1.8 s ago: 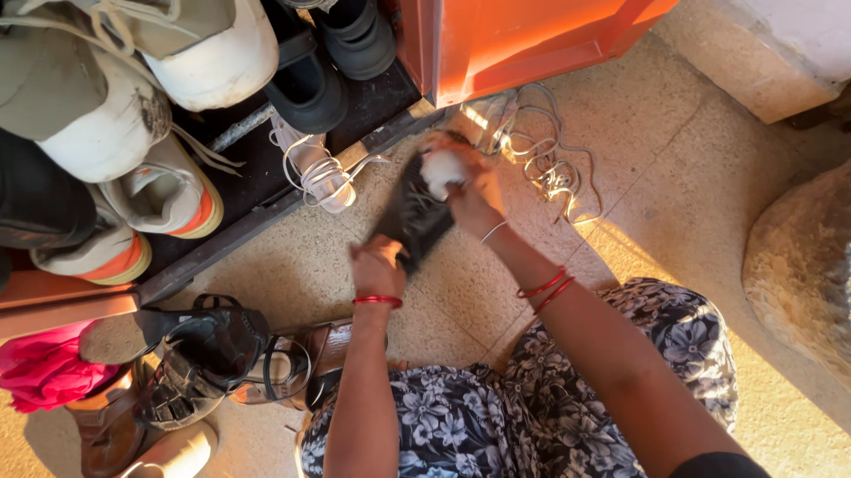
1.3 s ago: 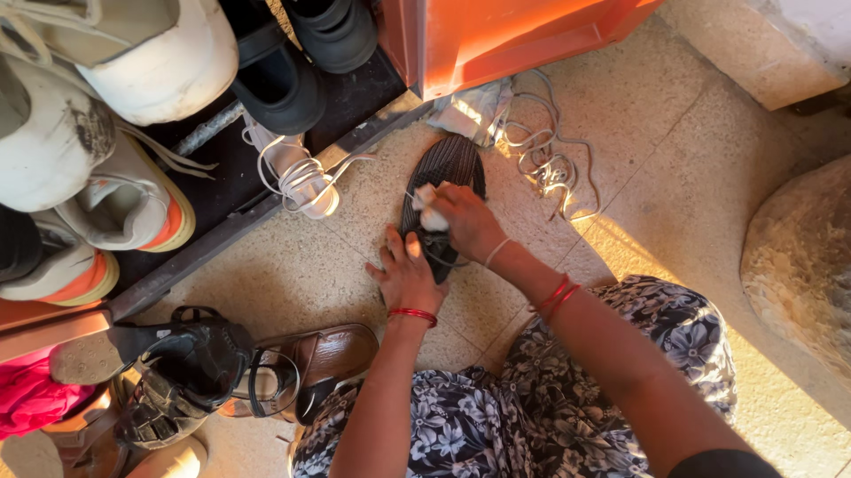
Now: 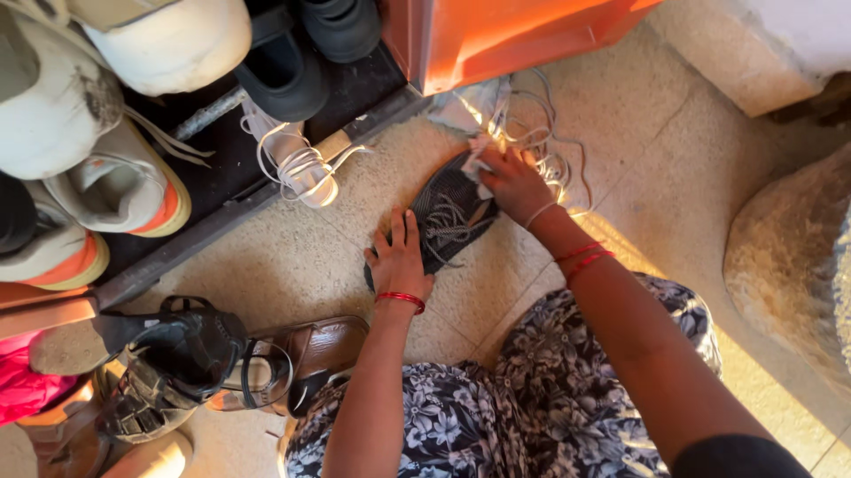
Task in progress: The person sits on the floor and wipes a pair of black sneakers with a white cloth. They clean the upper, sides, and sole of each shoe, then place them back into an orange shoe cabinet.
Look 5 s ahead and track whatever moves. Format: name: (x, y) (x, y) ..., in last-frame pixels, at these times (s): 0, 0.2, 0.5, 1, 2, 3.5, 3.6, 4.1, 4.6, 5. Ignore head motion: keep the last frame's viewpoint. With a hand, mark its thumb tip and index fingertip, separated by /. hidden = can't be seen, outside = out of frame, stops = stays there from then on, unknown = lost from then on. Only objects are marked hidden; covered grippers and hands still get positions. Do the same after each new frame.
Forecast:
black knit sneaker: (439, 219) (443, 218) (454, 196) (447, 198) (449, 193) (668, 183) (619, 235) (407, 203) (374, 212) (412, 245)
white cloth: (479, 162) (461, 180) (446, 201) (433, 196) (465, 211) outside outside (442, 326) (323, 381) (349, 189)
left hand: (429, 276)/(405, 207) (430, 275)/(406, 205) (437, 275)/(407, 203) (437, 269)/(385, 200) (437, 263)/(396, 198) (572, 357)/(500, 212) (428, 301)/(471, 191) (346, 243)/(402, 173) (308, 239)/(362, 183) (328, 241)/(375, 185)
right hand: (489, 181)/(481, 173) (456, 190)/(447, 176) (460, 222)/(445, 204) (444, 211)/(437, 189) (469, 231)/(465, 204) (812, 104)/outside (781, 108)/outside (469, 387)/(451, 344) (375, 404)/(288, 461) (407, 258)/(327, 251)

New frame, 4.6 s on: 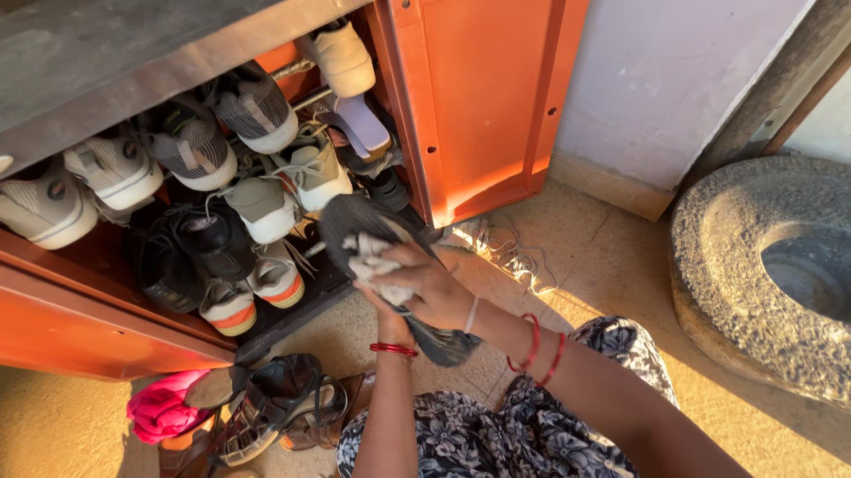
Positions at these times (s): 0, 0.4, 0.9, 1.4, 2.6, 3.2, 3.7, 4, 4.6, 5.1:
black knit sneaker: (396, 276) (416, 292) (393, 282) (391, 284) (378, 283) (353, 277) (400, 255) (424, 266) (432, 289) (444, 286)
white cloth: (378, 266) (386, 211) (393, 287) (396, 258) (402, 242) (460, 282) (488, 243) (452, 213) (424, 243) (410, 204)
left hand: (365, 284)/(391, 268) (374, 281)/(397, 267) (356, 285)/(392, 268) (361, 285)/(391, 261) (357, 285)/(361, 268) (318, 285)/(328, 266) (386, 261)/(320, 269) (441, 260)/(411, 238) (395, 238)/(403, 244) (400, 240)/(403, 267)
right hand: (394, 293)/(367, 284) (402, 236)/(381, 224) (417, 310)/(394, 304) (420, 284)/(394, 272) (420, 263)/(405, 246) (442, 288)/(441, 272) (465, 241)/(463, 235) (442, 235)/(441, 218) (442, 281)/(419, 268) (419, 222)/(409, 207)

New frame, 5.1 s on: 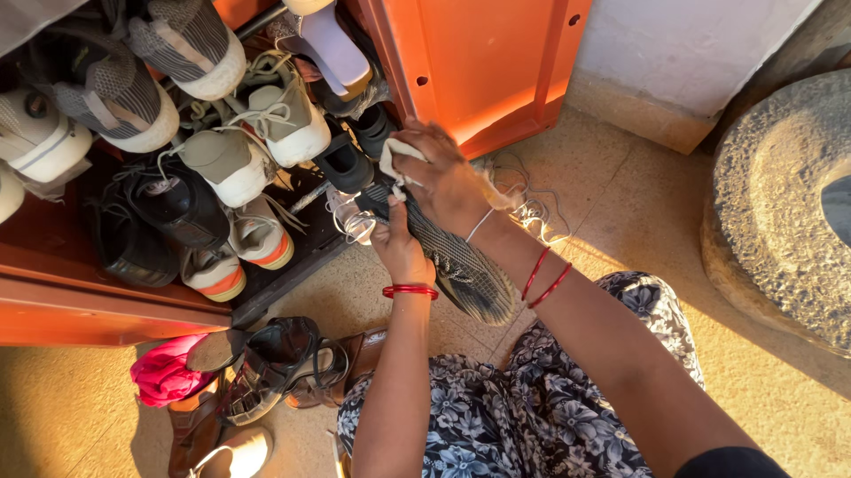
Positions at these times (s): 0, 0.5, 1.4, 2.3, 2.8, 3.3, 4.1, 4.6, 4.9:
black knit sneaker: (445, 252) (420, 228) (406, 244) (391, 240) (388, 236) (382, 214) (384, 192) (399, 200) (413, 198)
white cloth: (398, 162) (427, 238) (430, 161) (393, 204) (459, 227) (421, 222) (431, 210) (417, 193) (433, 212)
left hand: (393, 202)/(398, 232) (376, 213)/(392, 202) (351, 221)/(369, 213) (333, 219)/(353, 200) (333, 218)/(354, 216) (328, 207)/(353, 189) (412, 223)/(405, 219) (399, 225)/(426, 209) (399, 220)/(433, 203)
right hand: (410, 184)/(396, 167) (430, 250)/(420, 236) (425, 192)/(425, 178) (420, 235)/(398, 232) (458, 241)/(449, 232) (440, 256)/(426, 245) (432, 254)/(428, 220) (413, 218)/(415, 194) (434, 246)/(429, 224)

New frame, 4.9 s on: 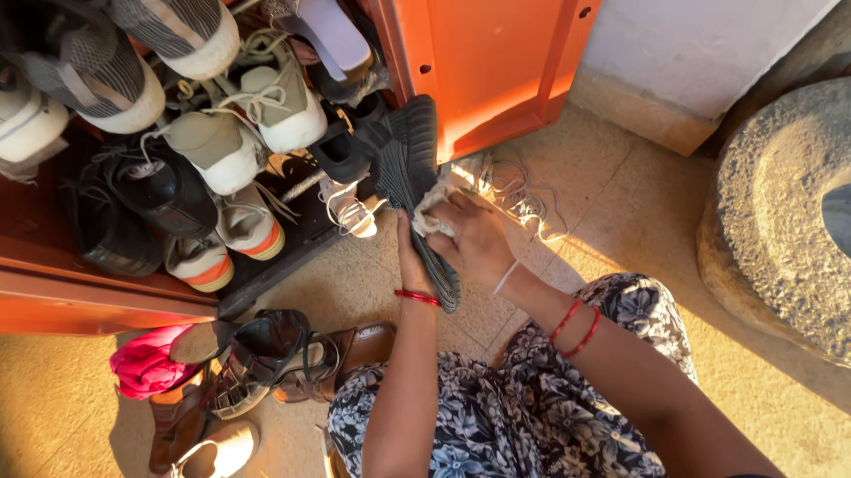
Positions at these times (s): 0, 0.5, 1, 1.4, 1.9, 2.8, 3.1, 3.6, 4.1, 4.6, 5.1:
black knit sneaker: (412, 193) (415, 197) (423, 205) (402, 200) (410, 204) (374, 203) (382, 199) (376, 212) (437, 239) (428, 263) (421, 263)
white cloth: (433, 208) (436, 199) (441, 156) (419, 218) (413, 145) (447, 245) (422, 222) (458, 276) (448, 214) (441, 221) (444, 224)
left hand: (397, 215)/(431, 199) (410, 217)/(438, 208) (425, 234)/(436, 245) (396, 230)/(409, 224) (407, 225)/(421, 221) (379, 227)/(390, 220) (388, 225)/(402, 220) (384, 234)/(402, 224) (421, 246)/(426, 255) (419, 254)/(411, 231) (411, 264)/(408, 246)
right hand: (433, 244)/(429, 220) (435, 214)/(430, 206) (442, 161)/(447, 145) (428, 238)/(445, 232) (404, 183)/(407, 159) (445, 253)/(433, 235) (436, 250)/(414, 242) (461, 306)/(454, 297) (441, 238)/(437, 211) (429, 231)/(436, 208) (436, 225)/(434, 216)

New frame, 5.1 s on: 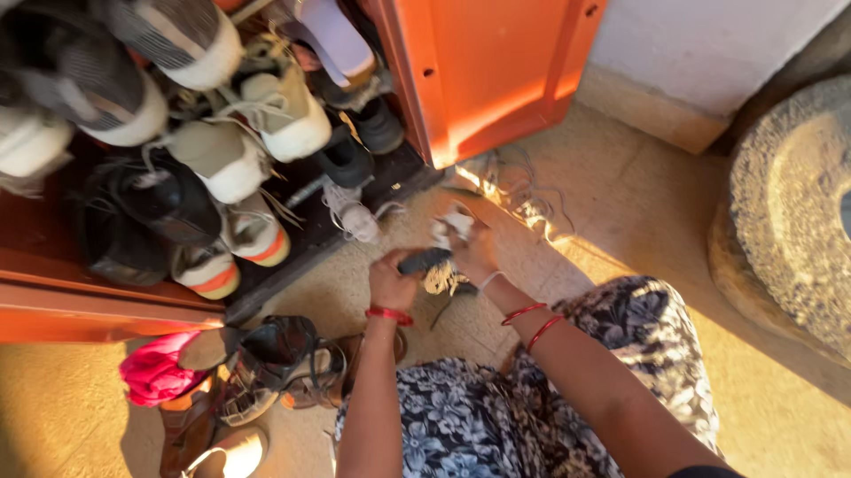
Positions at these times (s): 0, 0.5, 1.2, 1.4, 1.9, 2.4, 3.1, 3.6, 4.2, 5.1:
black knit sneaker: (429, 266) (416, 271) (414, 266) (417, 268) (411, 256) (412, 264) (409, 249) (417, 261) (425, 267) (419, 251)
white cloth: (452, 226) (417, 246) (449, 240) (448, 230) (424, 239) (432, 235) (429, 235) (449, 234) (464, 256) (517, 241)
left hand: (419, 267)/(416, 248) (401, 265)/(401, 251) (400, 278)/(394, 259) (402, 277)/(395, 259) (402, 266)/(402, 251) (399, 265)/(396, 249) (400, 262)/(396, 245) (395, 264)/(392, 253) (397, 269)/(396, 251) (385, 236)/(375, 217)
right hand: (443, 227)/(442, 217) (427, 260)/(423, 241) (439, 239)/(436, 237) (439, 239)/(439, 238) (428, 268)/(421, 248) (434, 255)/(427, 239) (434, 266)/(425, 245) (452, 253)/(458, 241) (468, 268)/(466, 250) (458, 269)/(465, 246)

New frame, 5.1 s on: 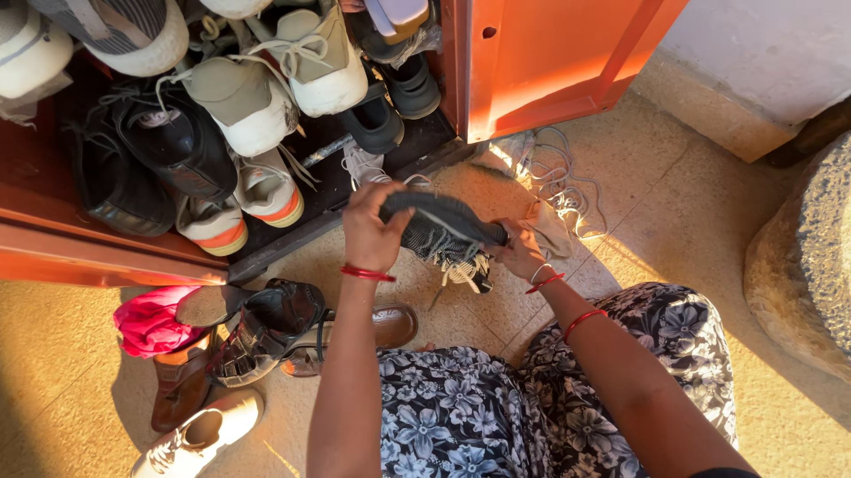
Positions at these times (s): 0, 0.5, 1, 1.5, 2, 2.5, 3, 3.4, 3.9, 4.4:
black knit sneaker: (443, 228) (420, 204) (390, 207) (367, 209) (357, 193) (354, 193) (340, 170) (338, 165) (356, 175) (362, 181)
left hand: (415, 209)/(406, 187) (433, 234)/(410, 223) (388, 244)/(381, 239) (373, 246)/(360, 250) (385, 246)/(365, 246) (387, 256)/(361, 246) (366, 227)/(349, 230) (364, 222)/(350, 218) (394, 233)/(379, 225) (397, 236)/(382, 224)
right hand: (478, 251)/(486, 228) (472, 251)/(476, 235) (450, 253)/(445, 232) (424, 250)/(418, 238) (412, 239)/(406, 220) (409, 239)/(403, 228) (380, 203)/(379, 193) (381, 195)/(377, 182) (412, 217)/(406, 204) (417, 213)/(416, 196)

